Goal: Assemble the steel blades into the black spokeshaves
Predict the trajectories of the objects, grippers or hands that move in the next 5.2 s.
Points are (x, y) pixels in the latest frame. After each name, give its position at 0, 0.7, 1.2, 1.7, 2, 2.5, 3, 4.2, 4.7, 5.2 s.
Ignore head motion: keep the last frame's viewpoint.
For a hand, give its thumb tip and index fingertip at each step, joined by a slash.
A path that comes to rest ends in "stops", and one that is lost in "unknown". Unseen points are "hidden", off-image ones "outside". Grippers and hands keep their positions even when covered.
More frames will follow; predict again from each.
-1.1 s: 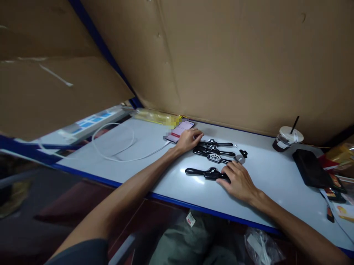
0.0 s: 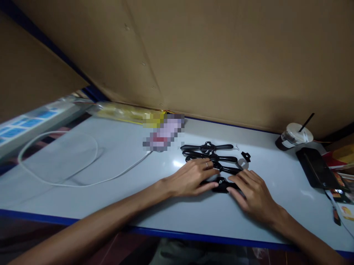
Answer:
left hand: (218, 185)/(219, 175) (221, 193)/(216, 181) (217, 192)/(220, 177) stops
right hand: (229, 187)/(228, 181) (219, 181)/(221, 186) (223, 182)/(217, 182) (224, 182)/(217, 182) (230, 179)/(220, 182) (230, 180)/(218, 180) (228, 181)/(218, 184) (225, 186)/(216, 181) (221, 184)/(222, 183) (221, 185)/(220, 187)

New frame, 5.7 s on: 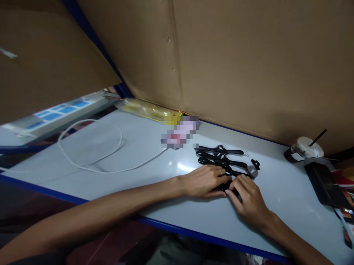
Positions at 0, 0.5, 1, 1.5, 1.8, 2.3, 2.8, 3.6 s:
slotted steel blade: hidden hidden (228, 186) (229, 185) (235, 178) stops
black blade cap with screw: hidden hidden (238, 183) (240, 184) (245, 183) (246, 184) (246, 184) (243, 182)
left hand: (228, 195)/(230, 181) (226, 195)/(230, 181) (226, 195)/(226, 182) (225, 195)/(221, 185) (225, 196)/(222, 185) (226, 194)/(222, 185) (215, 162)/(215, 155) (214, 165)/(212, 159)
right hand: (228, 189)/(230, 192) (234, 184)/(232, 190) (233, 181)/(237, 184) (236, 180)/(236, 181) (240, 174)/(243, 181) (255, 168)/(257, 177) (252, 170)/(252, 178) (240, 188)/(245, 186)

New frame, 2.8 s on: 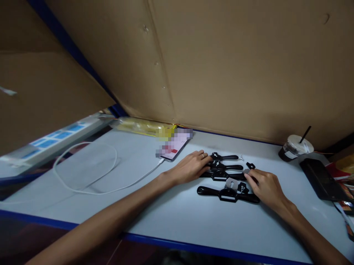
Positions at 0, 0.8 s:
right hand: (248, 173)/(249, 182) (238, 193)/(243, 190)

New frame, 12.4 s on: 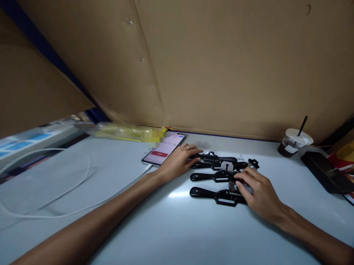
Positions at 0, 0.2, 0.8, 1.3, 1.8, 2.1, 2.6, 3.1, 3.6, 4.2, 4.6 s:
black spokeshave: (211, 158) (210, 157) (209, 155) (206, 151) (241, 222) (236, 217) (227, 198) (225, 205) stops
slotted steel blade: (234, 188) (231, 187) (228, 171) stops
black blade cap with screw: hidden hidden hidden hidden (241, 217) (237, 213) (227, 194) (226, 200) stops
left hand: (200, 157)/(204, 153) (202, 160)/(202, 157) (203, 163)/(203, 156) (202, 160)/(201, 153) (220, 214)/(225, 215) (213, 216)/(220, 218) (214, 202)/(216, 202) (224, 217)/(221, 201) stops
right hand: (238, 181)/(233, 182) (234, 189)/(227, 186) (241, 170)/(234, 164) (238, 166)/(240, 169) (253, 153)/(254, 154) (257, 159)/(252, 162) (234, 195)/(230, 196) (231, 202)/(224, 199) (232, 202)/(224, 201) (247, 195)/(231, 198) (242, 204)/(226, 213)

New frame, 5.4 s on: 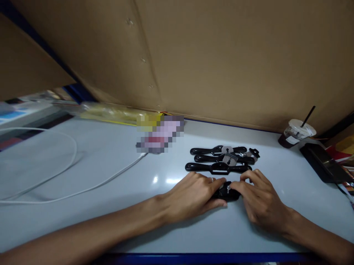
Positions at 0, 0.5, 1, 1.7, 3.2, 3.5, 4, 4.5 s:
black spokeshave: (228, 191) (226, 191) (227, 192) (227, 192) (226, 190) (224, 185) (224, 181) (223, 178)
black blade cap with screw: (228, 188) (228, 187) (228, 189) (229, 188) (234, 179) (250, 158) (250, 158) hidden
left hand: (224, 201)/(222, 186) (224, 200)/(221, 187) (223, 202)/(220, 187) (224, 202)/(222, 185) (220, 197)/(219, 179) (220, 191)/(213, 183) (218, 186)/(207, 182) (216, 182)/(206, 178)
right hand: (243, 189)/(226, 195) (241, 192)/(225, 195) (233, 189)/(229, 187) (239, 188)/(232, 190) (231, 176)/(233, 179) (245, 158)/(246, 161) (254, 157)/(252, 161) (266, 161)/(263, 163)

